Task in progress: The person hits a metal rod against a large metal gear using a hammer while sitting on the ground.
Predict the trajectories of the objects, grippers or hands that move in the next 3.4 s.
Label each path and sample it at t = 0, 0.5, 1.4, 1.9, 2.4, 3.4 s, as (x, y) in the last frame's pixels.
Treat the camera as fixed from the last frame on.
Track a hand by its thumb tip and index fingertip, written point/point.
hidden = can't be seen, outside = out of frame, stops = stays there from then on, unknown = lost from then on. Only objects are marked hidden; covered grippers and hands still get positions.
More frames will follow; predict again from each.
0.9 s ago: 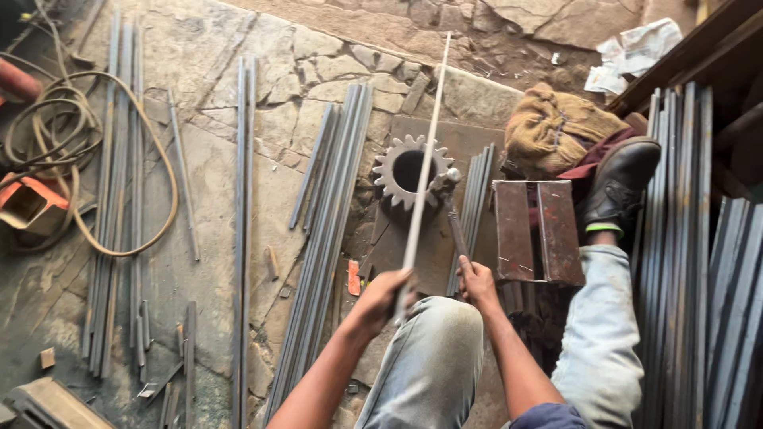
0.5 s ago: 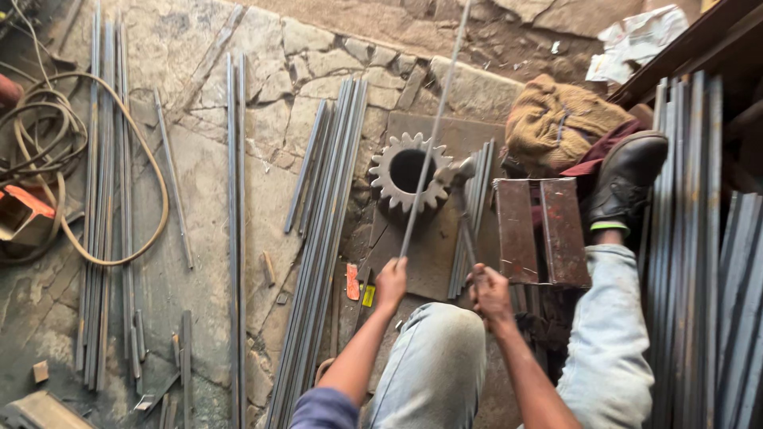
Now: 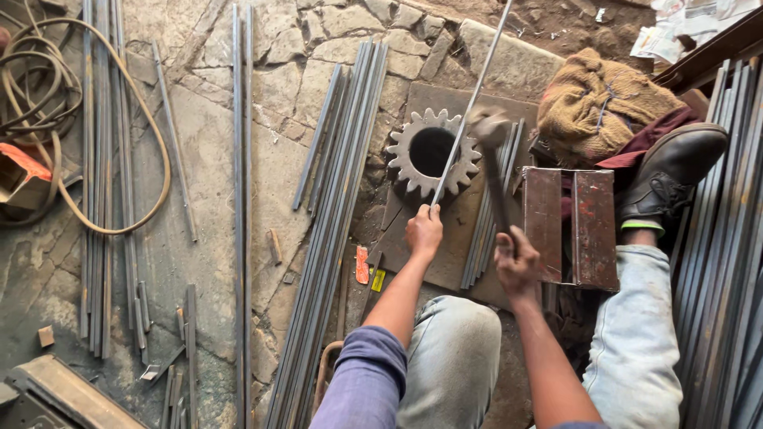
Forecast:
long thin metal rod: (475, 95) (459, 111) (526, 85) (493, 94) (440, 108) (380, 272)
hammer with dark handle: (495, 182) (480, 213) (481, 211) (483, 228) (485, 216) (568, 104)
left hand: (436, 205)/(431, 214) (416, 235)/(418, 247) (536, 133)/(556, 166) (497, 150)/(515, 164) (390, 249)/(396, 264) outside
right hand: (500, 234)/(496, 232) (490, 253)/(496, 258) (489, 255)/(494, 257) (488, 256)/(494, 261) (493, 257)/(485, 267) (540, 190)/(530, 194)

